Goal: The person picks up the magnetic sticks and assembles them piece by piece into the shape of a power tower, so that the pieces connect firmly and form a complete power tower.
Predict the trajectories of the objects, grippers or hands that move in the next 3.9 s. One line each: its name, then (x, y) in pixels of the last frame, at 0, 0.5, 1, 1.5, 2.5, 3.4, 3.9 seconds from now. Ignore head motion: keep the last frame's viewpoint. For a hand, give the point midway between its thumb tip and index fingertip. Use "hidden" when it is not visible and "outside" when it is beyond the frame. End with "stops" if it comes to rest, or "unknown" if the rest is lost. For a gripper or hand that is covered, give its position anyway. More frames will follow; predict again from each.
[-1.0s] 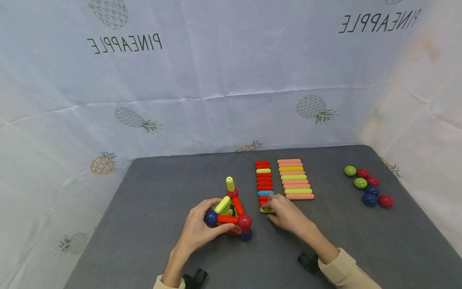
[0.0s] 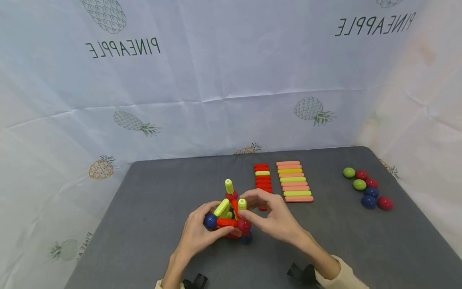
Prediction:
magnetic stick and ball tower: (230, 221) (230, 219) (229, 220) (230, 220) (232, 218) (231, 210) (231, 211)
short lime green stick: (243, 207) (239, 213) (242, 214) (242, 215) (245, 195) (228, 181) (228, 183)
short red stick: (263, 208) hidden hidden hidden (267, 207) (251, 201) (248, 205)
left hand: (228, 218) (228, 217) (229, 217) (229, 217) (215, 214) (224, 214) (224, 213)
right hand: (241, 210) (234, 216) (239, 218) (240, 219) (265, 214) (250, 205) (245, 211)

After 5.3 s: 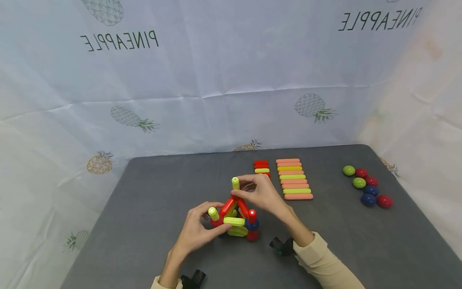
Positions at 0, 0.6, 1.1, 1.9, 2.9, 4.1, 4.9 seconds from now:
lime green ball: (349, 170) (349, 170) (343, 168) (316, 157) (234, 170) (233, 174) (233, 174)
left hand: (228, 218) (227, 218) (226, 218) (231, 213) (236, 212) stops
right hand: (231, 191) (301, 160) (345, 170) (315, 156) (231, 174) (299, 164) (359, 183)

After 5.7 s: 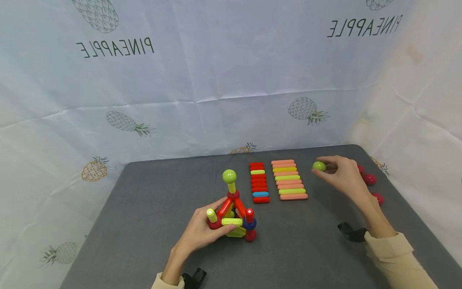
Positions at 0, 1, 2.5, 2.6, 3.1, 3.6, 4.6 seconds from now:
lime green ball: (319, 167) (251, 199) (250, 206) stops
red ball: (378, 199) (378, 199) (377, 199) (379, 201) (355, 176) (249, 180) (209, 206)
left hand: (232, 214) (233, 214) (234, 215) (233, 215) (219, 219) stops
right hand: (318, 168) (249, 205) (380, 202) (380, 203) (353, 177) (247, 187) (225, 191)

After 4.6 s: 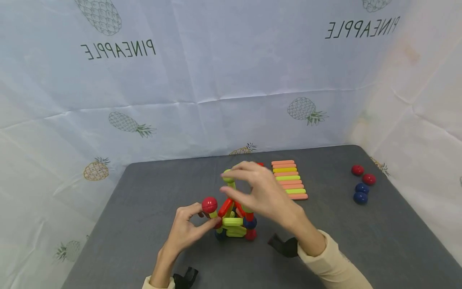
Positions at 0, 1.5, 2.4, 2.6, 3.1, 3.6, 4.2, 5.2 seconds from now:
magnetic stick and ball tower: (232, 217) (233, 216) (232, 214) (231, 212) (230, 212) (230, 212) (232, 212) (227, 208)
short red stick: (249, 217) (249, 217) hidden hidden hidden hidden hidden (228, 218)
lime green ball: (228, 176) (228, 176) (228, 176) (228, 176) (228, 176) (228, 176) (228, 176) (238, 174)
lime green ball: (247, 207) (247, 207) (247, 207) (247, 207) (247, 207) (247, 207) (247, 207) (226, 206)
red ball: (209, 205) (209, 205) (209, 205) (209, 205) (209, 205) (210, 207) (210, 206) (203, 182)
long pink stick: (297, 197) (286, 197) (229, 223) (228, 220) (226, 214) (226, 214) (234, 214) (213, 197)
left hand: (216, 219) (214, 216) (213, 216) (213, 216) (213, 216) (215, 218) (222, 221) (220, 210)
right hand: (224, 189) (284, 201) (225, 232) (225, 230) (225, 225) (225, 223) (246, 224) (288, 196)

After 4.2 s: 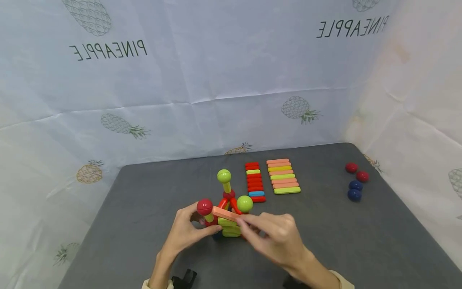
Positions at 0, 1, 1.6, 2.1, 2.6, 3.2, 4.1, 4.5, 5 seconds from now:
short lime green stick: (227, 187) (233, 185) (243, 203) (243, 205) (243, 205) (243, 205) (244, 205) (241, 211) (228, 220)
short red stick: hidden (223, 219) (214, 228) (212, 226) hidden hidden hidden hidden hidden
lime green ball: (224, 176) (232, 174) (242, 191) (243, 194) (243, 194) (243, 194) (245, 193) (240, 198) (225, 217)
lime green ball: (245, 204) (220, 207) (211, 218) (206, 217) (207, 219) (206, 219) (204, 213) (200, 209) (196, 198)
red ball: (204, 207) (198, 183) (208, 182) (212, 180) (212, 180) (212, 180) (212, 180) (216, 178) (224, 178)
long pink stick: (227, 214) (207, 198) (211, 200) (212, 199) (212, 199) (212, 199) (212, 199) (213, 195) (215, 193)
long lime green stick: (287, 190) (284, 191) (284, 195) (272, 180) (235, 212) (225, 215) (226, 213) (222, 214) (210, 208)
left hand: (217, 222) (215, 210) (217, 216) (209, 213) (213, 221) (212, 222) (213, 219) (214, 218) (211, 210)
right hand: (240, 225) (283, 194) (282, 199) (267, 184) (234, 219) (223, 223) (246, 210) (237, 220) (227, 232)

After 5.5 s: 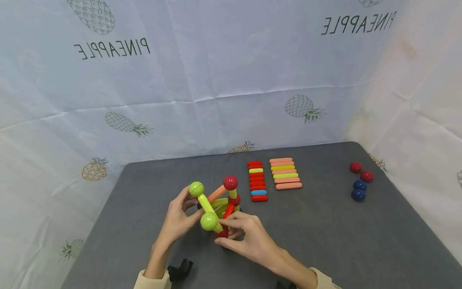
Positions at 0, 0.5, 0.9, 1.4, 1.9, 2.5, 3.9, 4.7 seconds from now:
short lime green stick: (217, 228) (199, 229) (200, 226) (205, 229) (204, 228) (203, 227) (202, 228) (203, 222)
lime green ball: (209, 221) (191, 219) (191, 216) (206, 219) (200, 219) (198, 217) (197, 219) (198, 212)
lime green ball: (196, 189) (208, 186) (213, 183) stops
red ball: (230, 183) (234, 204) stops
long pink stick: (217, 193) (221, 202) stops
long pink stick: (289, 185) (289, 185) (289, 185) (286, 187) (287, 189) (261, 183) (211, 220) (221, 216)
left hand: (202, 201) (207, 206) (191, 205) (204, 225) (206, 231) (204, 232) (205, 232) (207, 227)
right hand: (216, 237) (214, 258) (256, 221) (285, 191) (287, 192) (258, 190) (210, 227) (238, 220)

